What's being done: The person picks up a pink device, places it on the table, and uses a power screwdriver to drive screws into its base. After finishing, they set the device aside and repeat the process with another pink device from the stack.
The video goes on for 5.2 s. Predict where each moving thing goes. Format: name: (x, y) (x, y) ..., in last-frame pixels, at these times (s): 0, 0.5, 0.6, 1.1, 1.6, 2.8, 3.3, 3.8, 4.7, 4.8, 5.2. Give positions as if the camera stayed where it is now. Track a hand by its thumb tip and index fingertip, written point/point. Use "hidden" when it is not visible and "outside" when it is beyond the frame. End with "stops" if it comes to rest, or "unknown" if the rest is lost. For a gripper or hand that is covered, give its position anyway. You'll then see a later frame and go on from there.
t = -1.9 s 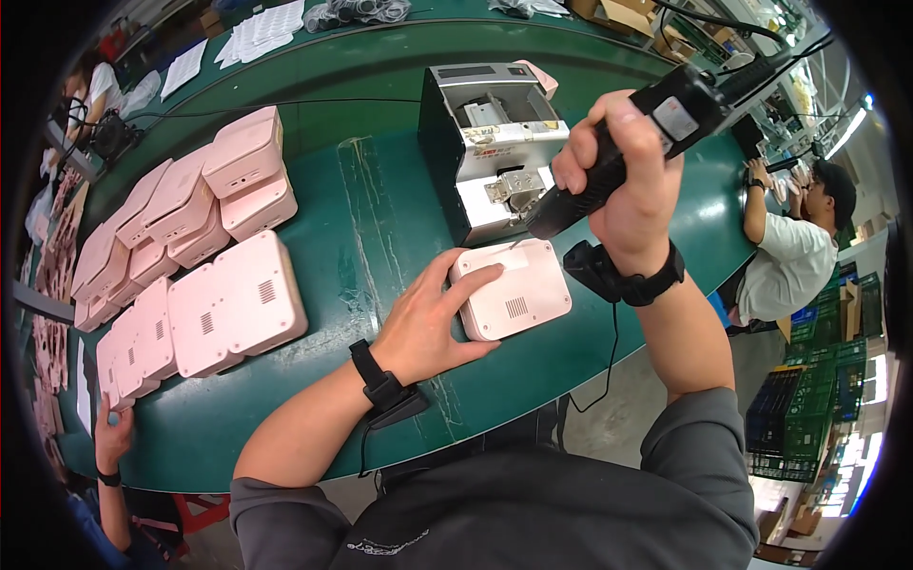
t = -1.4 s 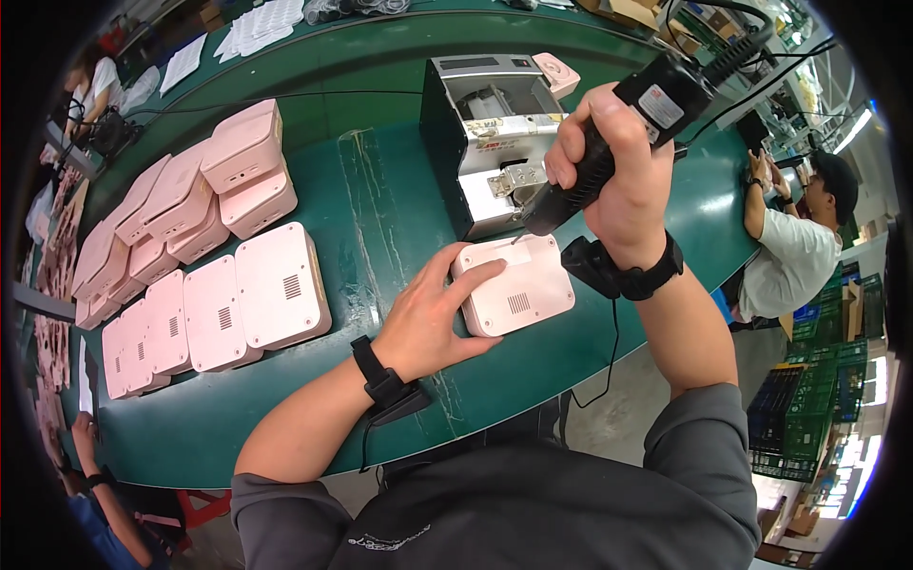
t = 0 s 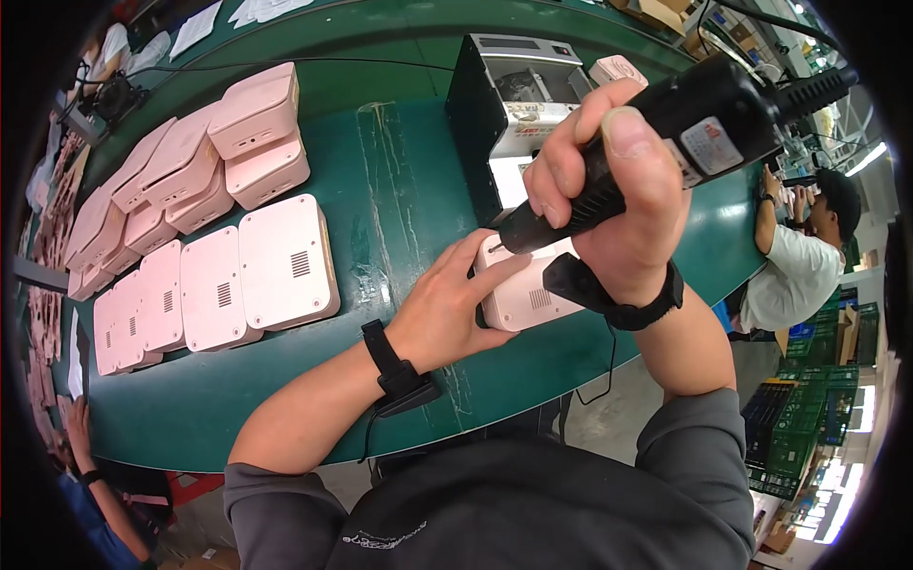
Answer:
black power screwdriver: (642, 154) (682, 108) (681, 111) (730, 223) (711, 234) (712, 143) (720, 207) (704, 268) (691, 170) (701, 222) (655, 296)
pink plastic device: (534, 282) (527, 275) (528, 273) (529, 272) (530, 269) (528, 271) (523, 271) (524, 272) (519, 271) stops
left hand: (504, 330)/(525, 257) (499, 323)/(514, 253) stops
right hand: (612, 118)/(571, 129) (694, 48)/(660, 56) (690, 53)/(657, 63) (750, 184)/(713, 179) (731, 200)/(695, 197) (742, 90)/(696, 85) (765, 151)/(716, 142) (743, 237)/(692, 222) (734, 110)/(677, 107) (772, 165)/(703, 149) (731, 292)/(635, 235)

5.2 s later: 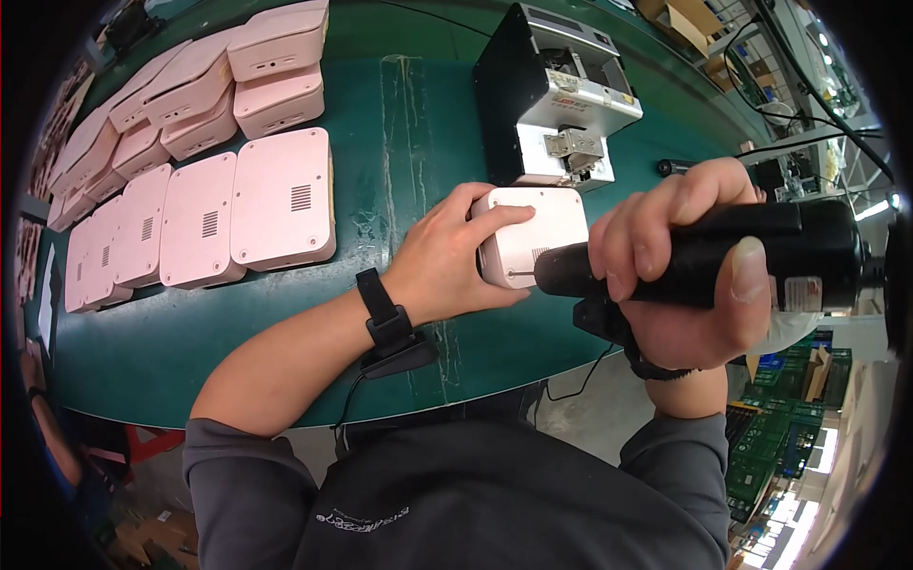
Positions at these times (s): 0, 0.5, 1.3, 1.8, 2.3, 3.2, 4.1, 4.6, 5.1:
black power screwdriver: (706, 259) (672, 256) (788, 273) (709, 274) (708, 277) (715, 266) (725, 138) (711, 175) (732, 160)
pink plastic device: (531, 237) (511, 236) (554, 310) (511, 239) outside stops
pink plastic device: (284, 198) (284, 198) (284, 198) (284, 198) (284, 198) (476, 279) (516, 257) stops
left hand: (513, 291)/(529, 214) (513, 292)/(532, 214) (431, 262)/(459, 253) (417, 301)/(427, 297) (468, 159)/(445, 126) (438, 330)/(496, 269) (475, 317)/(505, 223) stops
right hand: (777, 262)/(690, 201) (764, 252)/(681, 200) (840, 271)/(815, 236) (723, 253)/(726, 236) (712, 270)/(713, 244) (736, 254)/(719, 231) (748, 85)/(718, 90) (727, 133)/(696, 137) (757, 117)/(727, 115)

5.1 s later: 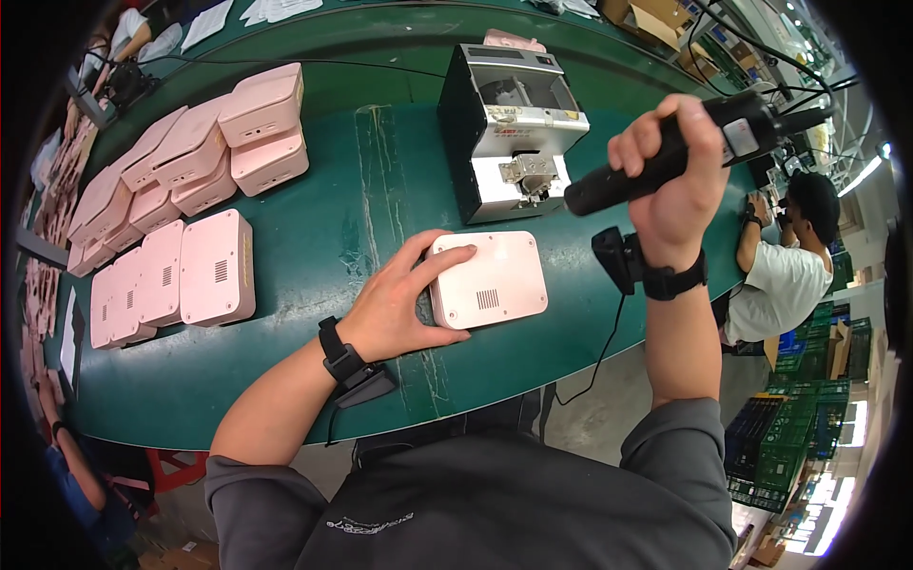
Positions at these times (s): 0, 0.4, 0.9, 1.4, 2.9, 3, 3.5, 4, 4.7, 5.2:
black power screwdriver: (671, 154) (656, 142) (614, 152) (654, 138) (637, 123) (661, 115) (683, 195) (655, 213) (654, 131) (628, 231)
pink plastic device: (486, 279) (487, 279) (487, 279) (486, 279) (471, 263) stops
right hand: (689, 103)/(659, 109) (674, 83)/(640, 92) (623, 101)/(587, 116) (667, 83)/(634, 94) (645, 63)/(613, 75) (666, 55)/(639, 67) (705, 143)/(665, 146) (662, 180)/(632, 180) (674, 73)/(632, 80) (642, 195)/(599, 193)

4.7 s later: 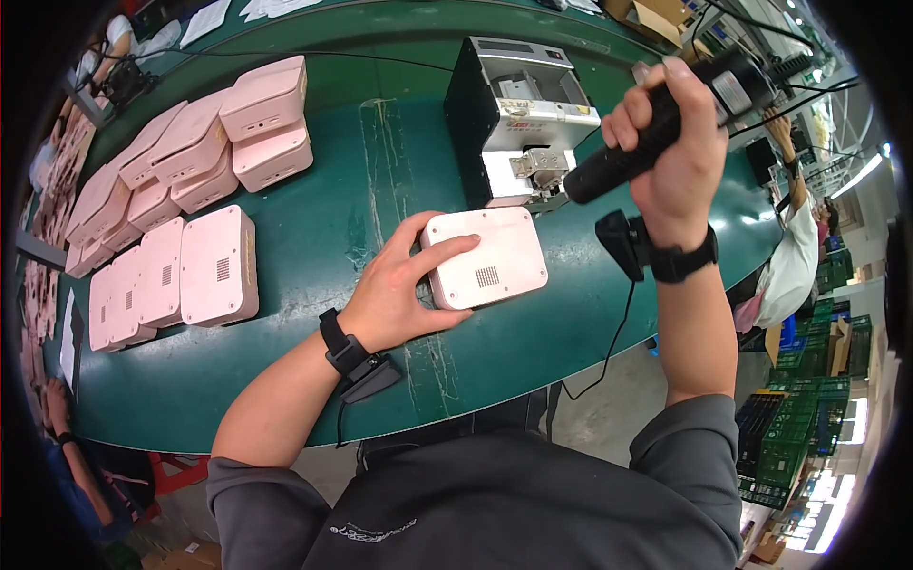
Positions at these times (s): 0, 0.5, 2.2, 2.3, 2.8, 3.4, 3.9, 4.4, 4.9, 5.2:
black power screwdriver: (668, 125) (648, 225) (649, 121) (651, 132) (588, 255) (563, 210) (731, 242) (695, 275) (692, 277) (689, 264)
pink plastic device: (485, 258) (482, 257) (482, 259) (481, 260) (480, 258) (481, 253) (408, 248) (410, 140) (503, 16) (503, 16)
left hand: (458, 311)/(475, 242) (460, 311)/(476, 241) (463, 312)/(476, 240) (463, 313)/(477, 241) (466, 313)/(479, 243) (469, 315)/(478, 239) (347, 249)/(393, 283) (367, 172)/(404, 189) outside unknown
right hand: (688, 68)/(646, 74) (663, 189)/(618, 187) (670, 52)/(638, 67) (675, 61)/(640, 74) (643, 232)/(554, 199) (569, 191)/(535, 183) (754, 211)/(736, 207) (698, 248)/(694, 245) (692, 255)/(689, 251) (695, 239)/(691, 237)

